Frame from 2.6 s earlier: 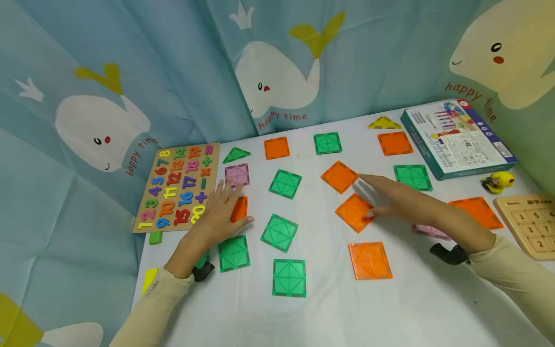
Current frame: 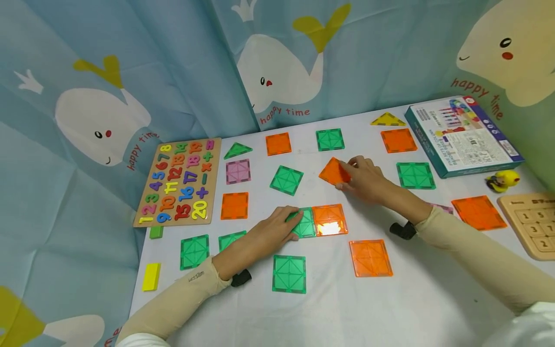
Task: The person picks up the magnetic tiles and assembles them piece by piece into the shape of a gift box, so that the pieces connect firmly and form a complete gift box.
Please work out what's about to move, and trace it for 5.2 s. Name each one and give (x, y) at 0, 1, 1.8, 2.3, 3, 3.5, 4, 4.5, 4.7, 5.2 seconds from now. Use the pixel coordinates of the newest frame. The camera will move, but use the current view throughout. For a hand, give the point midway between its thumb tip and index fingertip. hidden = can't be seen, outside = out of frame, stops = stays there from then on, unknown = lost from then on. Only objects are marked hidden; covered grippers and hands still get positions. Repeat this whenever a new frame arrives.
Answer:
orange square magnetic tile: (336, 173) (323, 192) stops
green square magnetic tile: (286, 180) (286, 180) (295, 195) stops
green square magnetic tile: (415, 175) (415, 175) (415, 175) (415, 175) (381, 178) (351, 187) stops
pink square magnetic tile: (444, 211) (444, 211) (444, 211) (444, 211) (444, 211) (444, 211) (430, 218) (365, 218) (357, 216) hidden
left hand: (312, 226) (309, 213) (315, 209) stops
right hand: (348, 175) (338, 208) unknown

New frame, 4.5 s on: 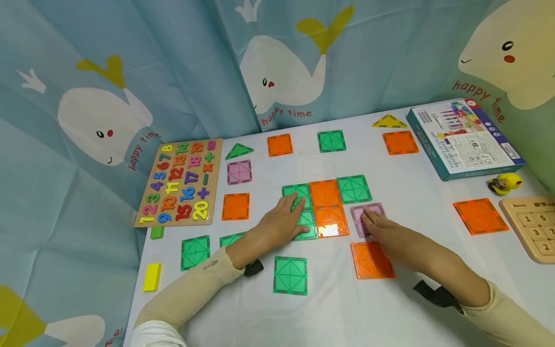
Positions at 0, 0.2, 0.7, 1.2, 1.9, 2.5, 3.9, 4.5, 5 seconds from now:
orange square magnetic tile: (235, 206) (235, 206) (235, 206) (238, 205) (269, 197) stops
green square magnetic tile: (230, 241) (230, 241) (230, 241) (230, 241) (230, 241) (235, 244) (273, 226) (273, 226) (272, 231)
green square magnetic tile: (331, 141) (331, 141) (331, 141) (331, 141) (331, 141) (331, 141) (331, 141) (318, 162) (316, 168)
left hand: (317, 214) (317, 213) (314, 212) (257, 198) (286, 202) (255, 245) (298, 218) (298, 218) (297, 187)
right hand: (378, 231) (362, 229) (343, 207) (344, 207) (344, 207) (344, 207) (344, 176) (325, 174) (326, 188)

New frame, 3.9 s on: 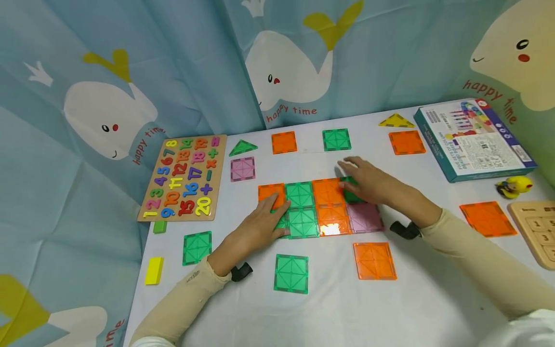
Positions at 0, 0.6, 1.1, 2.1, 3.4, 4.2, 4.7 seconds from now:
green square magnetic tile: (336, 140) (322, 161) (320, 167) stops
orange square magnetic tile: (284, 142) (284, 142) (284, 142) (295, 171) stops
orange square magnetic tile: (375, 260) (375, 260) (375, 260) (375, 260) (375, 260) (339, 253) (340, 252)
left hand: (301, 217) (301, 217) (300, 186) (316, 193) (315, 197) unknown
right hand: (348, 175) (329, 173) (329, 187) (330, 192) (344, 260) (353, 272) (382, 217)

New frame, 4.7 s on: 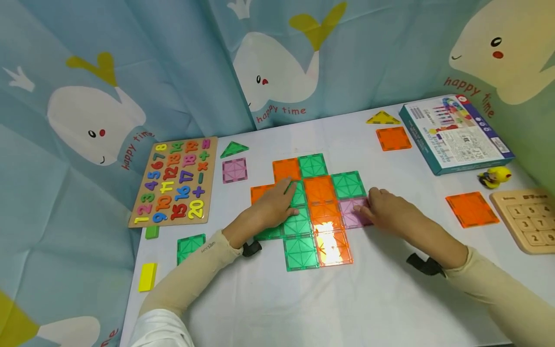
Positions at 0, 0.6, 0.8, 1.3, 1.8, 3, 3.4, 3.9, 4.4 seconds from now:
green square magnetic tile: (297, 222) (297, 222) (297, 222) (297, 222) (297, 222) (297, 222) (297, 222) (291, 202) (284, 185)
orange square magnetic tile: (326, 217) (326, 217) (326, 217) (326, 217) (326, 217) (326, 217) (326, 217) (318, 210) (288, 206)
orange square magnetic tile: (320, 189) (320, 189) (320, 189) (320, 189) (320, 189) (320, 189) (320, 189) (325, 189) (316, 200)
green square magnetic tile: (296, 194) (296, 194) (296, 194) (296, 194) (296, 194) (296, 194) (296, 194) (299, 181) (310, 180)
green square magnetic tile: (348, 185) (347, 182) (346, 179) (337, 176) (334, 178) (337, 177) (337, 177) (344, 185) (322, 214)
pink square magnetic tile: (356, 213) (356, 211) (355, 208) (346, 206) (343, 205) (345, 205) (345, 205) (336, 212) (290, 220)
orange square magnetic tile: (260, 194) (260, 194) (260, 194) (260, 194) (260, 194) (269, 189) (279, 186) (284, 168) (307, 159)
green square magnetic tile: (269, 230) (269, 230) (269, 230) (269, 230) hidden (270, 219) (279, 214) (274, 193) (278, 166)
green square magnetic tile: (312, 166) (312, 166) (312, 166) (312, 166) (312, 166) (312, 166) (312, 166) (331, 165) (343, 198)
orange square magnetic tile: (286, 170) (286, 170) (286, 170) (286, 170) (286, 170) (286, 170) (286, 170) (306, 159) (337, 173)
green square magnetic tile: (301, 253) (309, 255) (309, 255) (304, 230) (296, 232) (298, 230) (298, 230) (281, 215) (266, 183)
orange square magnetic tile: (333, 248) (333, 248) (334, 248) (332, 228) (332, 227) (332, 227) (332, 227) (313, 226) (270, 208)
left hand: (310, 199) (337, 246) (336, 246) (328, 234) (313, 211) (274, 202) (296, 212) (281, 207) (275, 176)
right hand: (372, 211) (371, 199) (370, 195) (354, 192) (345, 172) (344, 170) (344, 167) (355, 175) (358, 199)

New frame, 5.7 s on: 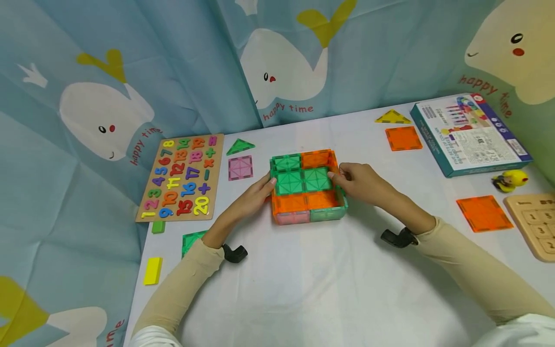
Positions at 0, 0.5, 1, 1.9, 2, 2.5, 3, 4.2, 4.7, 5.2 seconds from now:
orange square magnetic tile: (403, 139) (403, 139) (401, 141) (311, 155) (296, 163) (285, 169) stops
orange square magnetic tile: (485, 214) (485, 214) (485, 214) (485, 214) (485, 214) (485, 214) (485, 214) hidden (442, 194) (358, 159)
right hand: (349, 181) (377, 150) (408, 143) (319, 156) (304, 165) (292, 172) (307, 155) unknown

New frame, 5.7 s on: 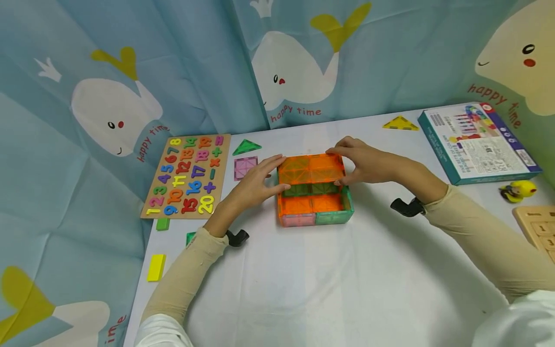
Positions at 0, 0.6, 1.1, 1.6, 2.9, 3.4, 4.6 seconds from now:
green square magnetic tile: (190, 238) (190, 238) (201, 242) (197, 243) (296, 197) stops
left hand: (298, 172) (293, 171) (228, 231) (215, 245) (306, 197) (308, 197) (260, 169)

